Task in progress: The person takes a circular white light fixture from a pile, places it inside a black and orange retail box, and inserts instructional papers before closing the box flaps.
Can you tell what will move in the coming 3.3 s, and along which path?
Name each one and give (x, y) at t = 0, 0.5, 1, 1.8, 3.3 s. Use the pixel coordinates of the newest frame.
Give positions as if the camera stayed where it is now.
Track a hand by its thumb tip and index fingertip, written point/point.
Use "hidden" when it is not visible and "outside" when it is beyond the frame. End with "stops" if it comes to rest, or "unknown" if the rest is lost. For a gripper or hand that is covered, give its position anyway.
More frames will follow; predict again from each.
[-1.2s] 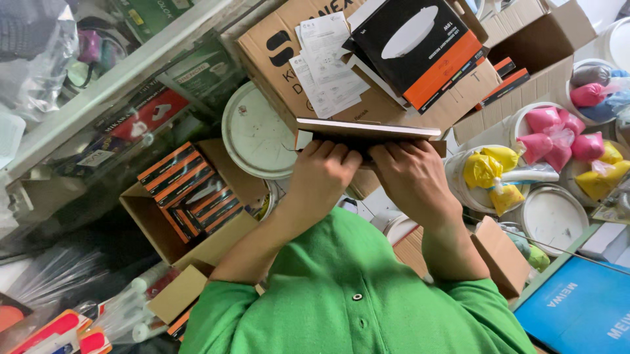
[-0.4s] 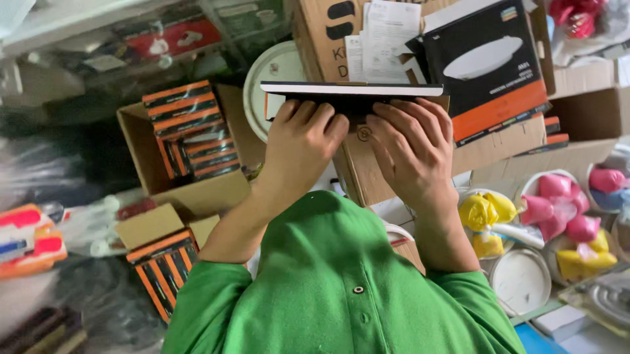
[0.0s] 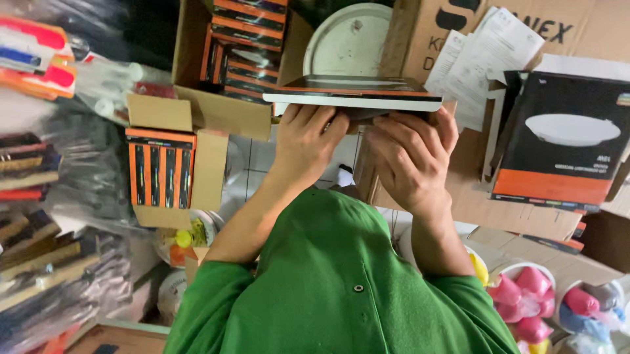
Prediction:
black and orange retail box: (352, 98) (263, 114) (256, 88) (276, 92) (153, 193)
left hand: (341, 127)/(342, 120) (267, 140)/(266, 136) (255, 111)/(256, 109) (273, 116)/(273, 111) (179, 202)/(173, 200)
right hand: (377, 141)/(376, 135) (291, 155)/(285, 144) (276, 122)/(271, 111) (314, 132)/(306, 117) (177, 188)/(163, 189)

